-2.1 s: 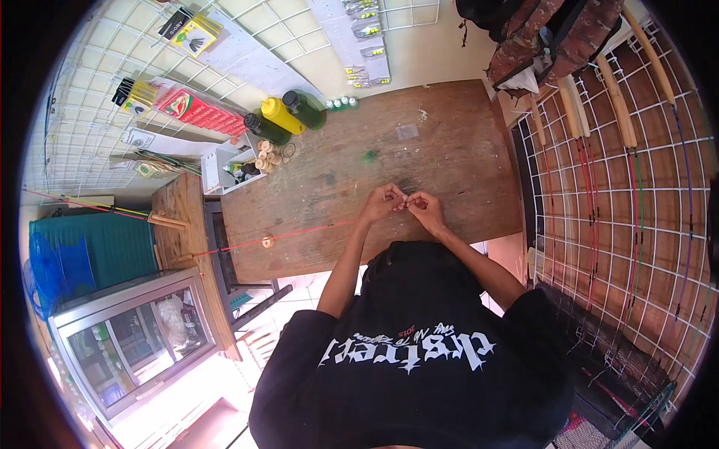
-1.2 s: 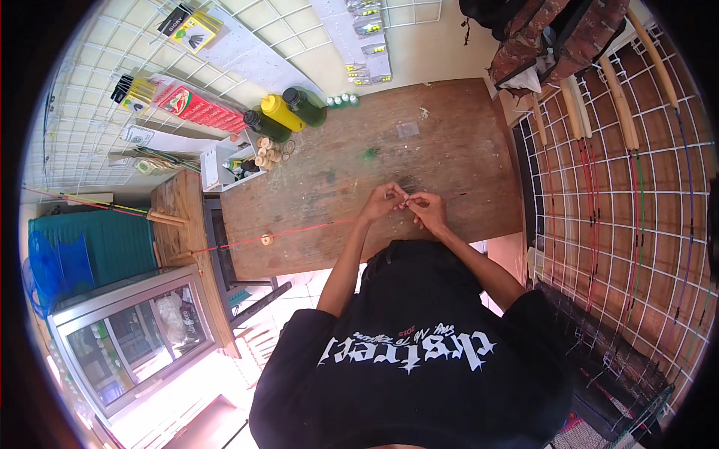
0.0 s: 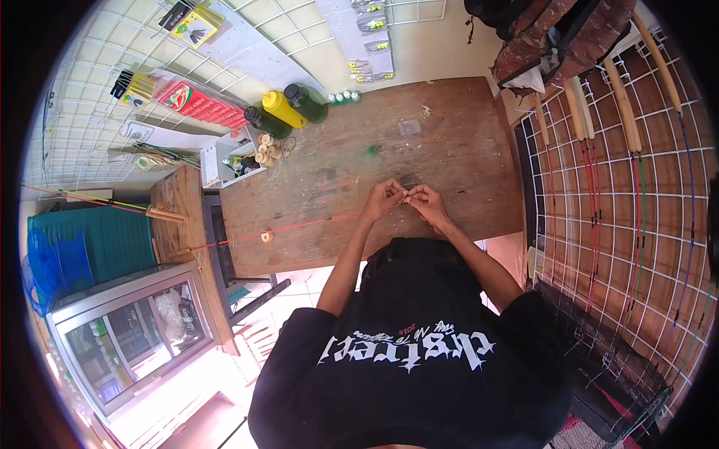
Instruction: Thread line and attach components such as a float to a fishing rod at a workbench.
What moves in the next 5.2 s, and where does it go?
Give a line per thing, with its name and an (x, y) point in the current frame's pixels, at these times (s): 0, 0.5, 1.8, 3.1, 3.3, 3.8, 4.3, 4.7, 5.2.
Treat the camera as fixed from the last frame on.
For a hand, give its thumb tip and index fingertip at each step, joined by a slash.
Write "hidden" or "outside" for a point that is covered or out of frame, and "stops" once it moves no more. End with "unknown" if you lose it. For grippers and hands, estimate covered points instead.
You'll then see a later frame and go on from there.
left hand: (406, 193)/(405, 194) (404, 191)/(402, 192) (395, 191)/(391, 193) (363, 207)/(364, 198) stops
right hand: (408, 197)/(409, 192) (401, 205)/(407, 192) (414, 203)/(417, 199) (423, 194)/(426, 186) (432, 189)/(435, 180) (445, 177)/(446, 173) (435, 183)/(433, 179) (395, 202)/(391, 197) (397, 201)/(395, 202)

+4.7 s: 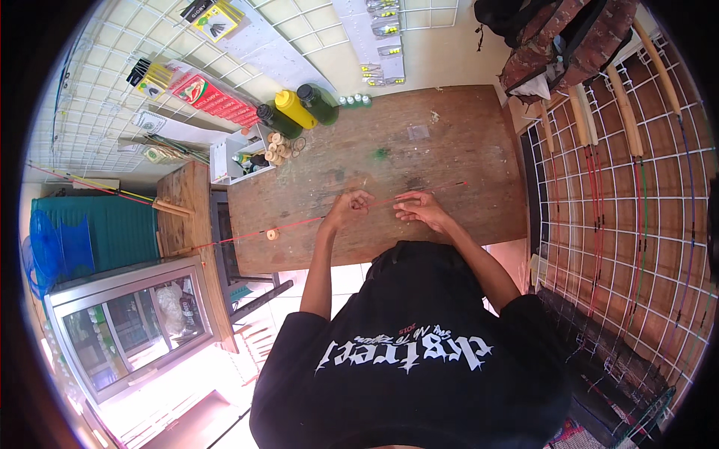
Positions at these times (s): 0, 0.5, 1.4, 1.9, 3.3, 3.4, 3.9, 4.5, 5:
red fishing rod with wooden handle: (318, 219) (318, 218) (287, 191) (232, 134) (207, 115) (188, 98) (179, 103) (167, 102) (239, 63)
left hand: (364, 212)/(371, 201) (364, 211)/(371, 199) (318, 206)/(309, 183) (234, 219)/(201, 216) (184, 207)/(181, 199) (182, 203)/(179, 196) (188, 171)/(185, 157) (204, 138)/(200, 119) (260, 182)/(250, 171)
right hand: (401, 206)/(398, 201) (403, 205)/(401, 205) (404, 137)/(397, 143) (330, 17)/(323, 25) outside outside (233, 126)/(231, 113) (249, 157)/(246, 151) (287, 156)/(287, 152)

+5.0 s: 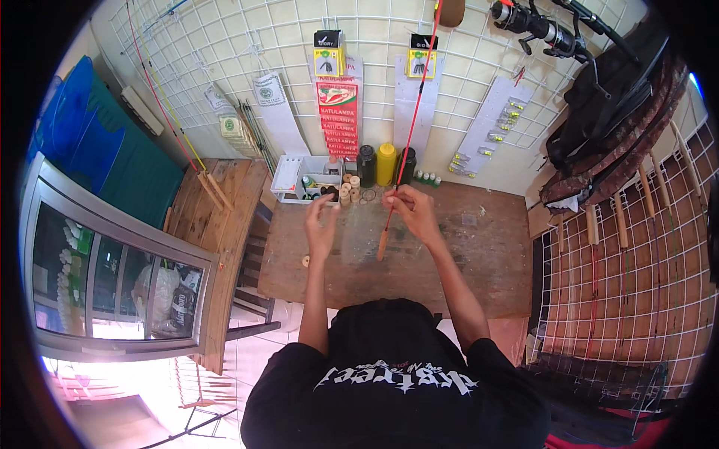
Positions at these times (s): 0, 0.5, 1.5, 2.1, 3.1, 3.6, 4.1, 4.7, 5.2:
small wooden spool: (306, 262) (311, 255) (329, 233) (315, 231) (338, 225) (360, 232) (366, 240) (373, 246) (380, 258)
left hand: (341, 211)/(333, 197) (318, 267)/(307, 255) (335, 243)/(327, 227) (316, 240)/(310, 228) (343, 235)/(336, 220) (351, 234)/(351, 222) (364, 243)/(364, 231) (371, 247)/(372, 238) (377, 255)/(380, 248)
right hand: (389, 199)/(388, 196) (390, 205)/(390, 196) (355, 258)/(350, 247) (430, 225)/(425, 234) (356, 240)/(350, 228) (369, 252)/(367, 254) (377, 266)/(375, 269) (385, 241)/(385, 243) (391, 246)/(390, 249)

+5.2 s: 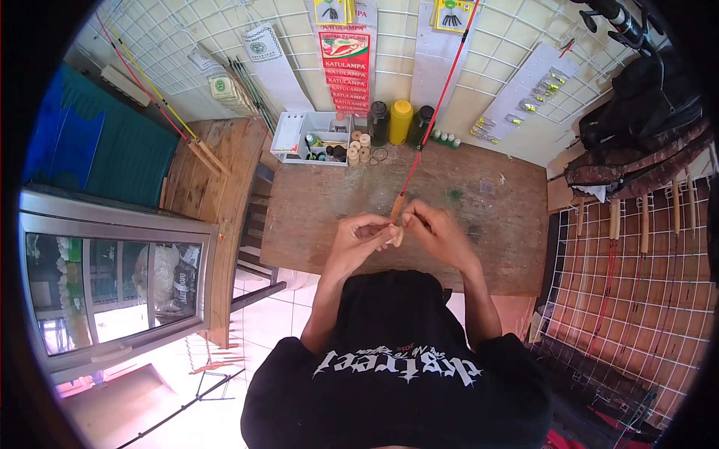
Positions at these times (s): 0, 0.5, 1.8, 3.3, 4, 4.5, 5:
red fishing rod with wooden handle: (448, 79) (448, 79) (448, 79) (448, 79) (500, 121) (495, 122) (442, 103)
small wooden spool: (395, 236) (377, 211) (390, 247) (393, 208) (399, 201) (403, 201) (405, 208)
left hand: (392, 231)/(395, 222) (374, 213)/(375, 202) (386, 252)/(385, 224) (395, 208)/(393, 199) (400, 202)/(399, 193) (401, 201)/(400, 193) (405, 213)/(406, 199)
right hand: (409, 223)/(407, 225) (394, 247)/(394, 246) (401, 222)/(393, 224) (415, 203)/(417, 196) (425, 192)/(425, 188) (422, 194)/(422, 190) (417, 203)/(416, 198)

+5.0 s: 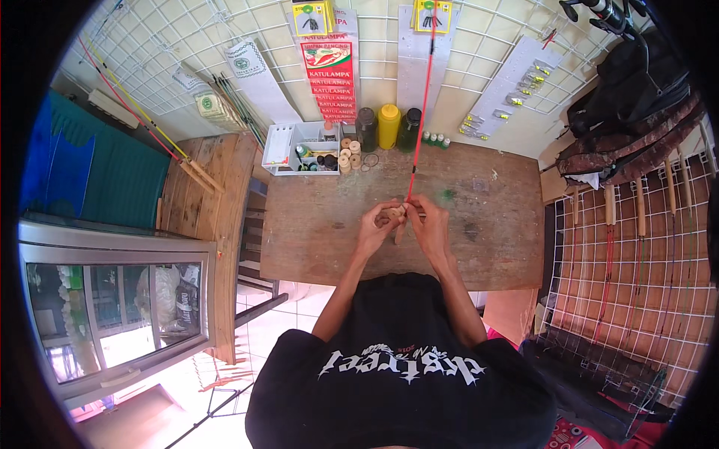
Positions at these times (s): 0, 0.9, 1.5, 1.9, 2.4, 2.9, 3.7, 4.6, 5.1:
left hand: (399, 217)/(398, 203) (405, 232)/(401, 213) (404, 232)/(405, 213) (404, 232)/(402, 213) (399, 227)/(399, 211) (401, 226)/(399, 211) stops
right hand: (409, 206)/(409, 201) (409, 211)/(410, 207) (406, 212)/(407, 207) (407, 211)/(407, 205) (414, 207)/(413, 201) (420, 234)/(423, 230) (424, 205)/(424, 201) (412, 219)/(410, 200) (402, 229)/(400, 202)

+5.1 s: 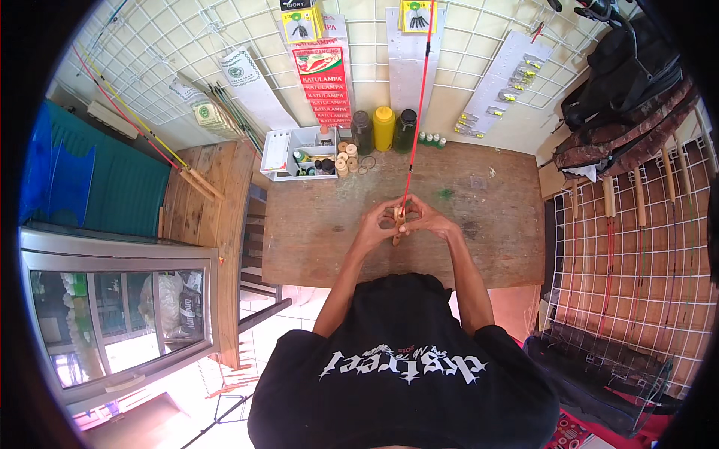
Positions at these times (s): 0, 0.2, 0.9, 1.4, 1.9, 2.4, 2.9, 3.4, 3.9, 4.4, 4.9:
left hand: (403, 230)/(400, 201) (402, 229)/(399, 202) (398, 226)/(396, 203) (396, 227)/(396, 209) (395, 228)/(393, 223) (393, 227)/(391, 225) (382, 217)/(377, 217) (387, 207)/(385, 207) (385, 209)/(384, 208) (391, 217)/(393, 207) (395, 228)/(395, 213)
right hand: (400, 230)/(397, 204) (397, 232)/(399, 205) (396, 225)/(405, 213) (399, 220)/(405, 208) (398, 221)/(404, 209) (397, 219)/(405, 210) (396, 225)/(403, 213) (394, 228)/(401, 216) (392, 228)/(400, 218) (392, 226)/(401, 220) (394, 230)/(399, 208)

